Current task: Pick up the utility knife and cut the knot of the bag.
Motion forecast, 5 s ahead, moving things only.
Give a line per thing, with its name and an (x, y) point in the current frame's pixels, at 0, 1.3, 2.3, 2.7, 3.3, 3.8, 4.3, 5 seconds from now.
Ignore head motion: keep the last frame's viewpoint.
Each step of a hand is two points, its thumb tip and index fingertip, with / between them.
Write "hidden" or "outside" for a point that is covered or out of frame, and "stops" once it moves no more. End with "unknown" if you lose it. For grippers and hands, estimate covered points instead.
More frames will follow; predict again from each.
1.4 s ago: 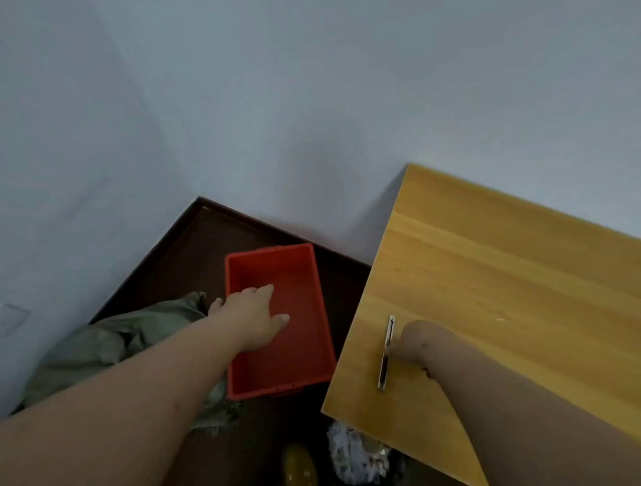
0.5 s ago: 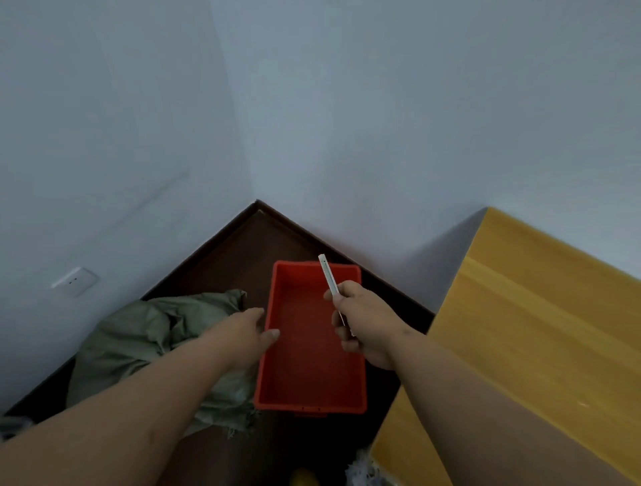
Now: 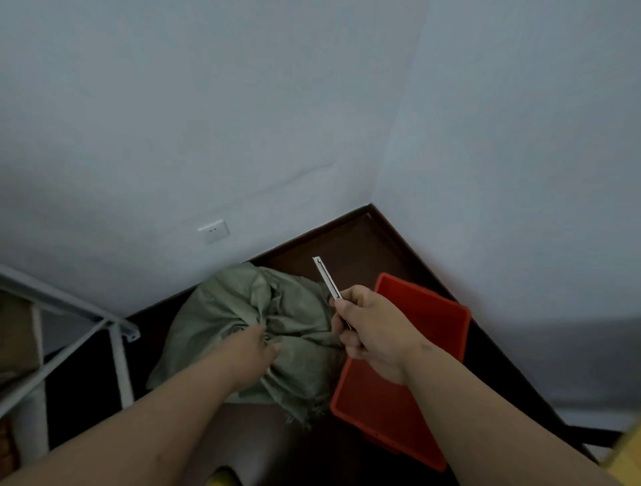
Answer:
silver utility knife: (333, 289) (276, 321) (264, 317) (253, 319) (256, 322) (255, 320) (257, 321) (252, 323)
white zip tie: hidden (256, 331) (248, 324) (243, 319) (241, 313) (244, 313) (248, 312) (242, 312)
left hand: (282, 340)/(267, 328) (247, 339)/(244, 338) (246, 319)/(248, 322) (243, 316)/(241, 317) (242, 309)/(240, 312) stops
right hand: (336, 302)/(332, 307) (281, 325)/(280, 336) (265, 321)/(264, 324) (258, 325)/(259, 329) (261, 325)/(262, 331) (260, 325)/(259, 328) (256, 324)/(256, 325) (253, 327)/(255, 328)

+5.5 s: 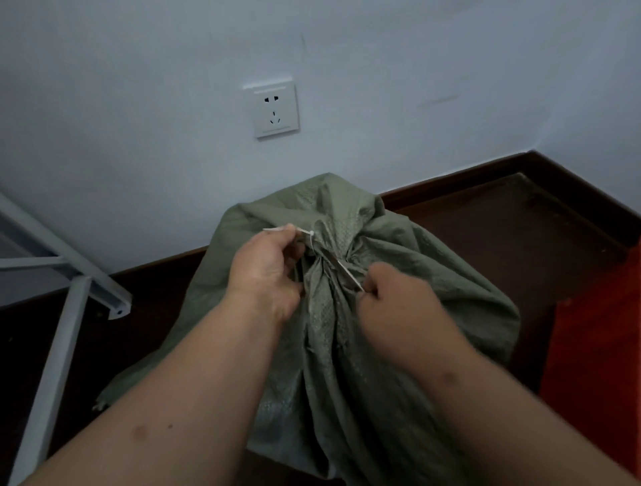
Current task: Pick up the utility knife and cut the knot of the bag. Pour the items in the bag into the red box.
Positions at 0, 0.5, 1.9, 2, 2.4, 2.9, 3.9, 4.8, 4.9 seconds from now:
silver utility knife: (350, 277) (404, 214) outside outside hidden outside outside hidden hidden
green woven sack: (325, 291) (323, 309) stops
white zip tie: (304, 233) (333, 216) hidden hidden hidden hidden hidden hidden hidden
left hand: (299, 230)/(297, 228) (301, 180)/(308, 185) unknown
right hand: (360, 288)/(360, 299) (374, 224)/(378, 240) unknown

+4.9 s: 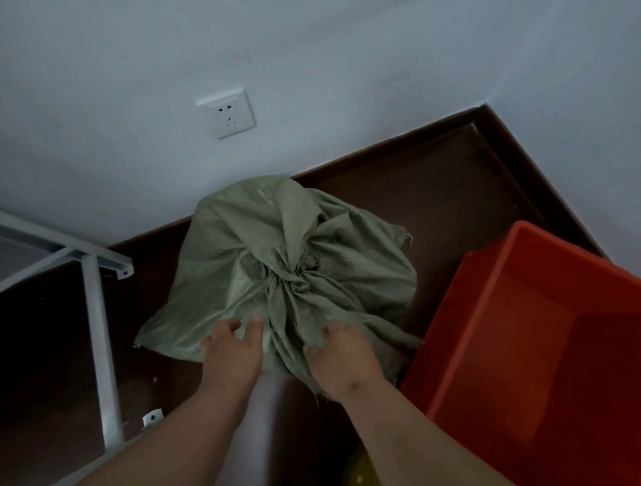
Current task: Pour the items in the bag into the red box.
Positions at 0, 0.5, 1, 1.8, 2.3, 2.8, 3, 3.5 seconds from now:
green woven sack: (288, 273) (279, 262) (311, 272) (490, 96) outside outside outside outside
left hand: (255, 310)/(237, 315) (232, 260)/(227, 273) (268, 214)/(273, 255) unknown
right hand: (307, 342)/(322, 329) (261, 265)/(302, 220) (257, 280)/(256, 260) unknown

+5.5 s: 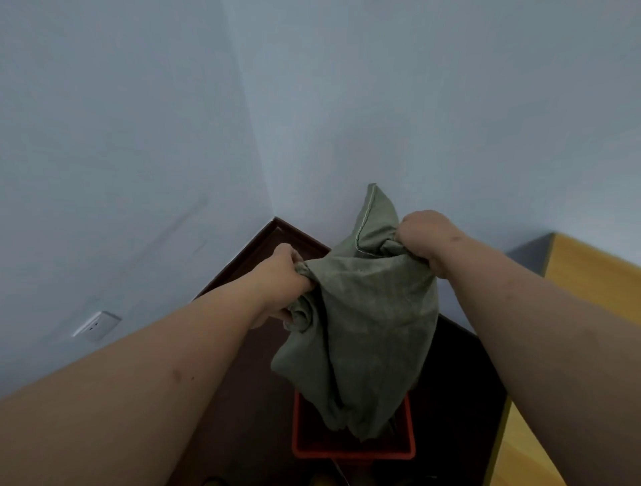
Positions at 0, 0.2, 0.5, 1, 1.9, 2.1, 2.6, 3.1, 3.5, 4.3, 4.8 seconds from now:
green woven sack: (361, 321) (362, 324) (354, 331) (372, 353) (370, 331) (378, 314) (355, 290) (344, 261) (320, 239) (236, 222) (242, 236)
left hand: (319, 277)/(307, 263) (332, 278)/(316, 226) (352, 297)/(348, 229) (361, 281)/(368, 266) (344, 219)/(358, 207) (335, 206)/(343, 180) (306, 142)/(320, 115) (258, 84)/(270, 77) (149, 35)/(155, 106) outside (154, 18)/outside
right hand: (400, 237)/(393, 239) (398, 219)/(387, 222) (349, 236)/(348, 244) (379, 259)/(376, 264) (380, 267)/(387, 248) (397, 183)/(393, 181) (384, 150)/(368, 130) (427, 97)/(407, 99) outside/(447, 13) outside outside

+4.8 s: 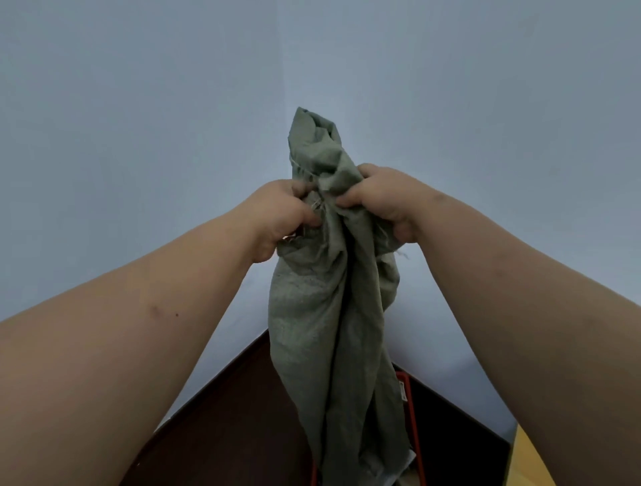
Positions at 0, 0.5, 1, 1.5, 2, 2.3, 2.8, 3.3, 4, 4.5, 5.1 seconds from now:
green woven sack: (335, 296) (319, 319) (310, 299) (305, 315) (311, 332) (309, 305) (311, 280) (325, 319) (352, 330) (368, 309) (391, 288)
left hand: (318, 220)/(338, 198) (284, 227)/(280, 223) (267, 164)/(242, 156) (260, 230)/(262, 238) (269, 214)/(257, 215) (251, 247)/(264, 207) (276, 187)/(280, 188) (281, 205)/(277, 225) (310, 260)/(310, 254) (348, 247)/(327, 226) (346, 233)/(304, 187)
right hand: (336, 204)/(333, 188) (343, 223)/(326, 221) (308, 185)/(319, 169) (292, 222)/(325, 196) (303, 262)/(304, 253) (304, 219)/(308, 212) (295, 191)/(308, 207) (297, 268)/(312, 227) (326, 263)/(336, 219) (377, 234)/(389, 221) (386, 219)/(397, 211)

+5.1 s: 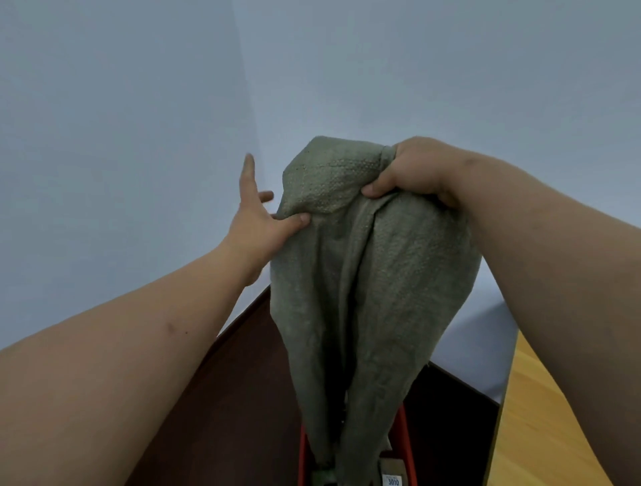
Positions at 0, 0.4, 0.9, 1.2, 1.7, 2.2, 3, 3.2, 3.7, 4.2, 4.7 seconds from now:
green woven sack: (366, 281) (356, 327) (301, 343) (294, 293) (310, 273) (296, 291) (267, 261) (291, 247) (268, 253) (301, 216) (347, 235)
left hand: (308, 215)/(252, 156) (305, 272)/(306, 235) (265, 240)/(255, 229) (249, 224)/(231, 215) (260, 234)/(239, 226) (249, 247)/(241, 275) (303, 247)/(294, 219) (287, 232)/(283, 216) (236, 214)/(271, 248) (296, 197)/(290, 201) (292, 207)/(321, 213)
right hand: (356, 196)/(372, 183) (332, 236)/(349, 246) (323, 268)/(320, 241) (332, 227)/(344, 222) (323, 205)/(329, 195) (319, 244)/(324, 232) (248, 216)/(281, 235) (290, 219)/(310, 215) (283, 235)/(283, 252) (299, 163)/(324, 183) (341, 205)/(380, 174)

